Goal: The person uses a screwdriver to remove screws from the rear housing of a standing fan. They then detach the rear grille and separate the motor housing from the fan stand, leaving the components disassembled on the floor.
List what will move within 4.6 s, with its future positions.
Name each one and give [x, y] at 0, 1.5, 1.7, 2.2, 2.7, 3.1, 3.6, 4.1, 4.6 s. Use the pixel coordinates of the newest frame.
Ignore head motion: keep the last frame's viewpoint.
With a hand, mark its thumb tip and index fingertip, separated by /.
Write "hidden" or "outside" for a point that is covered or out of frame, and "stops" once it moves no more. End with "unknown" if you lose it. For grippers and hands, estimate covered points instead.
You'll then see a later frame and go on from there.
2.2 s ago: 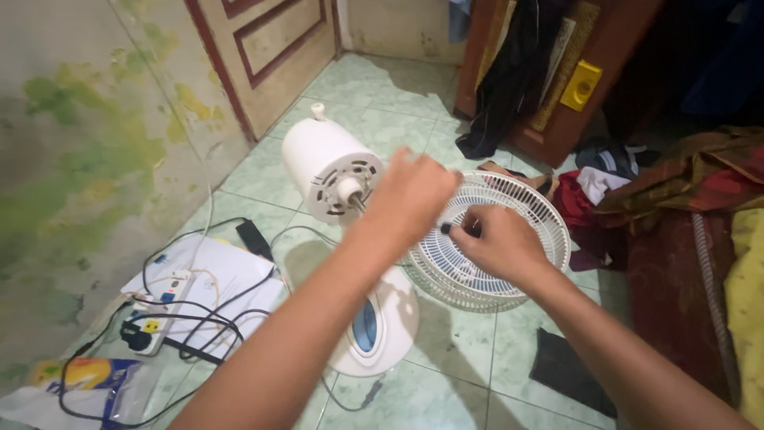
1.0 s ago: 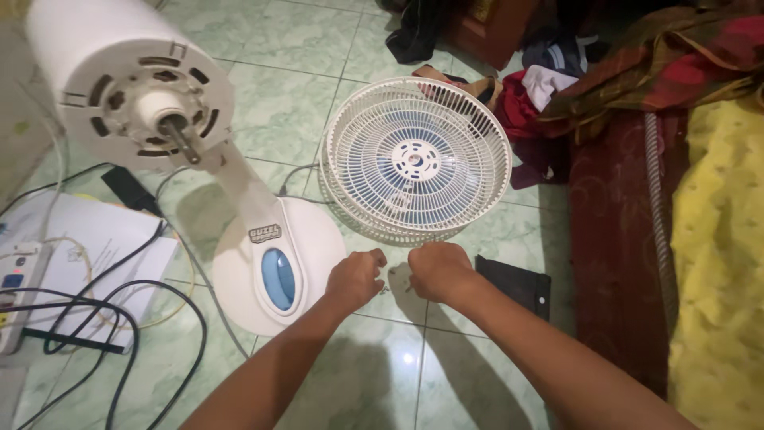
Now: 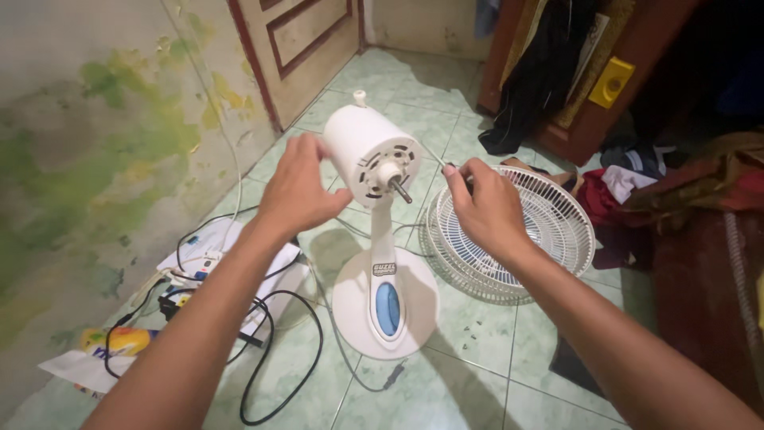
black-handled screwdriver: [450, 168] [450, 161] [461, 161] [460, 158] [434, 195] [444, 176] [448, 193] [566, 208] outside
left hand: [343, 195]/[322, 155] [377, 89]/[389, 94] [370, 86]/[384, 70] [425, 160]/[447, 82] [413, 199]/[458, 115] [392, 150]/[387, 137] [429, 185]/[434, 177] [571, 218]/[562, 201] outside
right hand: [448, 169]/[460, 183] [464, 162]/[454, 183] [469, 160]/[458, 178] [467, 168]/[471, 161] [435, 210]/[439, 201] [458, 180]/[442, 190] [460, 174]/[446, 190] [568, 188]/[559, 214] outside

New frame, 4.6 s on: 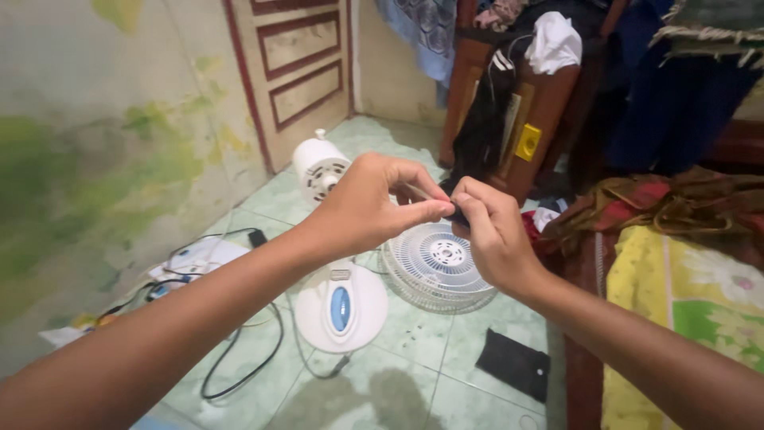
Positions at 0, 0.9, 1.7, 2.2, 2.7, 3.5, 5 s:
black-handled screwdriver: [455, 210] [359, 177] [356, 186] [354, 190] [339, 182] [336, 179] [340, 162]
white standing fan motor housing: [322, 171] [322, 171] [319, 185] stops
left hand: [445, 209]/[439, 204] [293, 162]/[302, 141] [328, 178]/[335, 170] [326, 180]/[333, 171] [329, 177]/[332, 171] [326, 175]/[328, 170] [327, 175]/[315, 137]
right hand: [460, 193]/[458, 218] [349, 183]/[356, 170] [349, 184]/[346, 171] [349, 191]/[344, 176] [340, 199]/[337, 177] [339, 193]/[335, 176] [341, 151]/[353, 156]

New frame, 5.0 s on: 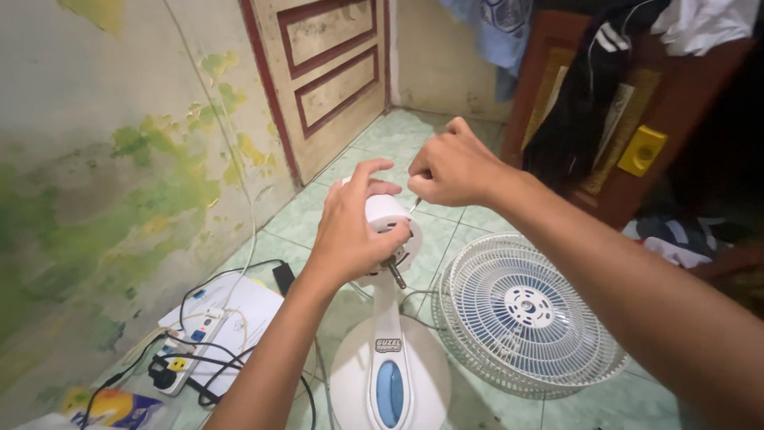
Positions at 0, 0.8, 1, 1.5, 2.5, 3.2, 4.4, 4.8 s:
black-handled screwdriver: [419, 199] [414, 206] [418, 207] hidden hidden [437, 205] [449, 206] [444, 230]
left hand: [402, 227]/[388, 168] [410, 231]/[392, 188] [413, 229]/[396, 187] [415, 234]/[389, 189] [415, 244]/[400, 204] [405, 238]/[408, 218] stops
right hand: [422, 184]/[439, 191] [406, 203]/[390, 170] [405, 206]/[389, 170] [391, 185]/[397, 166] [414, 203]/[399, 177] [425, 195]/[427, 170] [455, 206]/[452, 230] [444, 237]/[447, 243]

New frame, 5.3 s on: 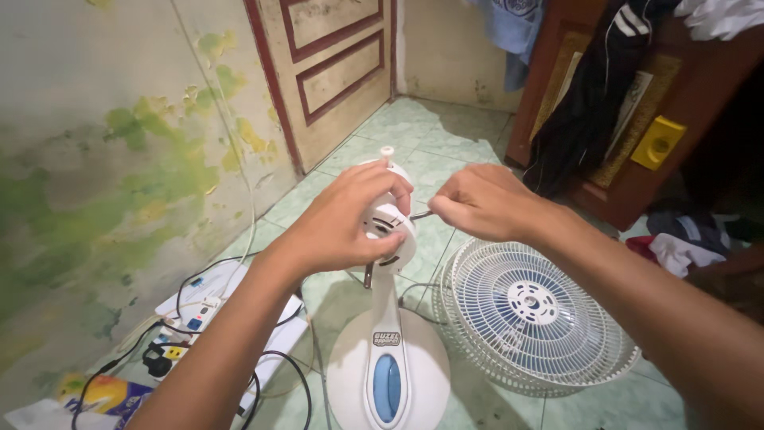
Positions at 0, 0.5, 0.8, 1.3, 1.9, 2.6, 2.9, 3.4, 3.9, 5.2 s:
black-handled screwdriver: [430, 213] [420, 197] [431, 191] [451, 181] [444, 177] [455, 200] [460, 199] [457, 207] hidden [452, 235]
left hand: [396, 240]/[398, 212] [404, 239]/[396, 212] [404, 241]/[398, 214] [403, 242]/[401, 219] [402, 246]/[407, 221] [399, 254]/[402, 224] [401, 253]/[408, 217] [399, 251]/[408, 220] [399, 256]/[405, 220] [337, 246]/[335, 216]
right hand: [439, 207]/[459, 222] [432, 202]/[438, 203] [425, 198]/[412, 180] [426, 181]/[415, 160] [429, 190]/[412, 160] [414, 196]/[412, 173] [411, 196]/[411, 176] [425, 193]/[421, 171] [419, 206]/[411, 193] [438, 239]/[438, 228]

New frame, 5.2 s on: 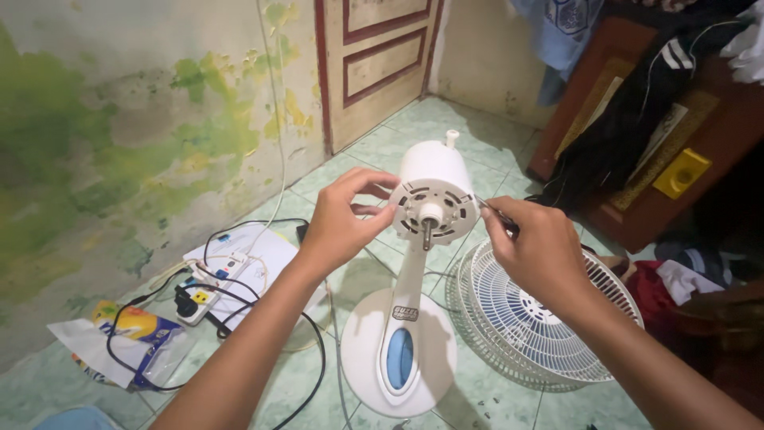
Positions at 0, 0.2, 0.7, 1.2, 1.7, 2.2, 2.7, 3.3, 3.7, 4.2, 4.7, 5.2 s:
black-handled screwdriver: [498, 214] [498, 216] [520, 217] [500, 203] [441, 181] [400, 121] [396, 123] [392, 126] [392, 130] [394, 127] [388, 130] [382, 135]
white standing fan motor housing: [434, 192] [434, 193] [433, 194] [425, 189] [429, 192] [427, 201] [426, 197] [423, 198] stops
left hand: [396, 209]/[398, 182] [398, 208]/[399, 184] [403, 198]/[397, 190] [405, 206]/[397, 193] [407, 200]/[409, 186] [405, 185]/[402, 181] [415, 211]/[401, 196] [416, 209]/[402, 200] [413, 204]/[402, 199] [413, 209]/[401, 199] [413, 211]/[406, 195] [412, 208]/[402, 191]
right hand: [486, 215]/[485, 207] [488, 217]/[485, 207] [511, 222]/[508, 205] [489, 212]/[480, 179] [445, 179]/[452, 154] [387, 130]/[395, 64] [384, 126]/[375, 80] [379, 122]/[382, 88] [374, 124]/[380, 91] [377, 120]/[383, 90] [375, 132]/[376, 103] [370, 142]/[367, 111]

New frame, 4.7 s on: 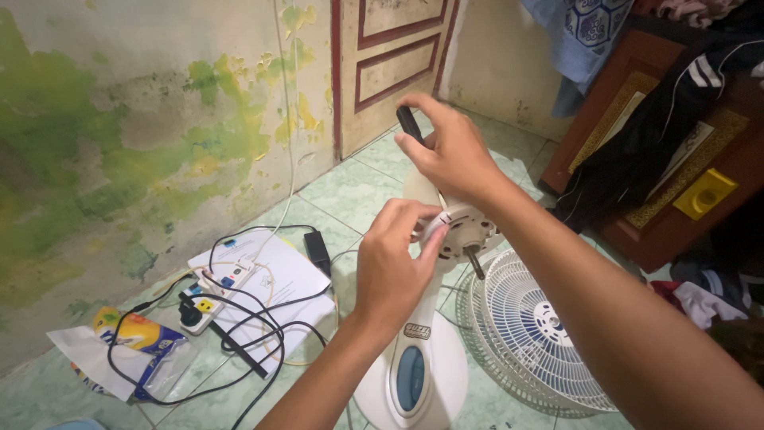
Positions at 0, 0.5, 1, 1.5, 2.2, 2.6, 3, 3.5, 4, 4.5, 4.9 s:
right hand: [403, 139]/[405, 108] [395, 150]/[393, 116] [396, 145]/[392, 112] [402, 150]/[396, 126] [405, 146]/[397, 103] [395, 134]/[392, 88] [393, 150]/[387, 96] [397, 142]/[391, 100] [407, 157]/[414, 141] [403, 134]/[399, 111] [397, 131]/[392, 96]

